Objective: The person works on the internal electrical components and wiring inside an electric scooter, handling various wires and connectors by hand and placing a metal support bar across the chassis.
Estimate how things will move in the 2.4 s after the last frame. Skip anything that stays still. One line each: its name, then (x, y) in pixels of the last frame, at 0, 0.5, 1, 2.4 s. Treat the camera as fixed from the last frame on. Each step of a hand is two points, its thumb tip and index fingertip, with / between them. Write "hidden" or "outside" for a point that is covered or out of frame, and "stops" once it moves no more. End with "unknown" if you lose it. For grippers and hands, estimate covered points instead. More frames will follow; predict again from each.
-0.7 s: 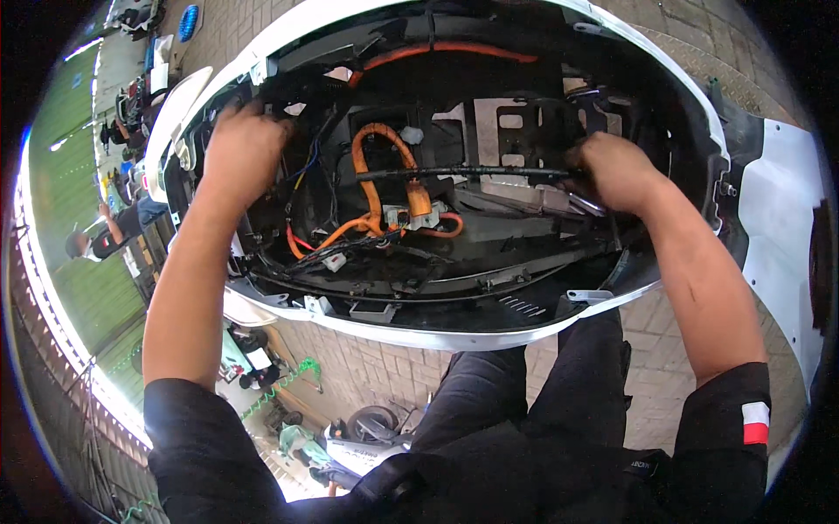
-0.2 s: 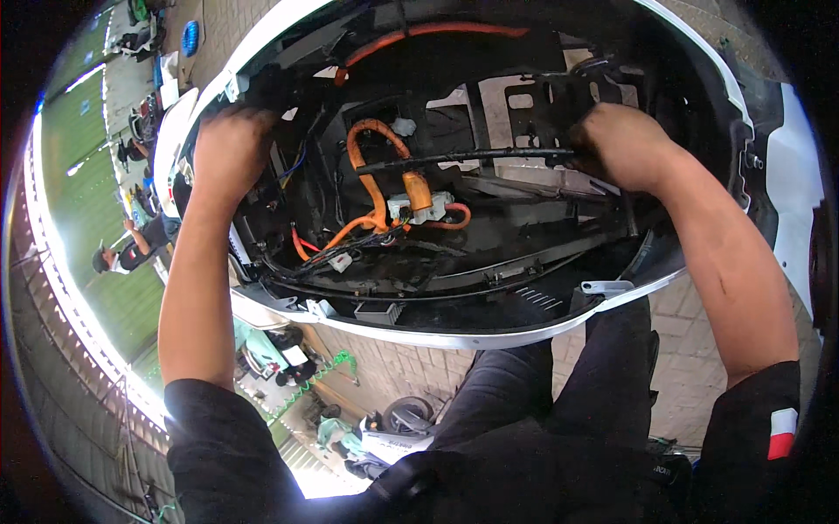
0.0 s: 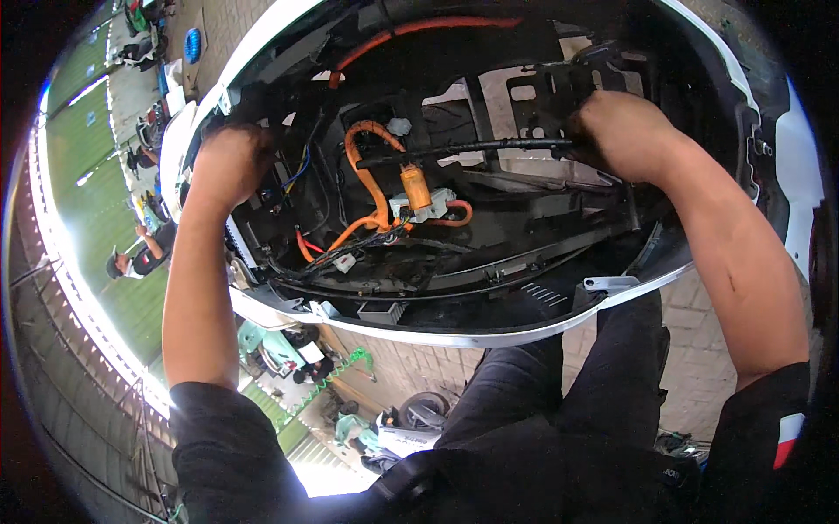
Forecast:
black metal support bar: (480, 145) (482, 136) (481, 134) (436, 153)
left hand: (261, 158)/(268, 142) (259, 184)/(280, 158) (261, 178)/(269, 165) (280, 202)/(275, 161)
right hand: (604, 136)/(593, 132) (599, 132)/(589, 131) (600, 132)/(587, 130) (570, 171)/(573, 153)

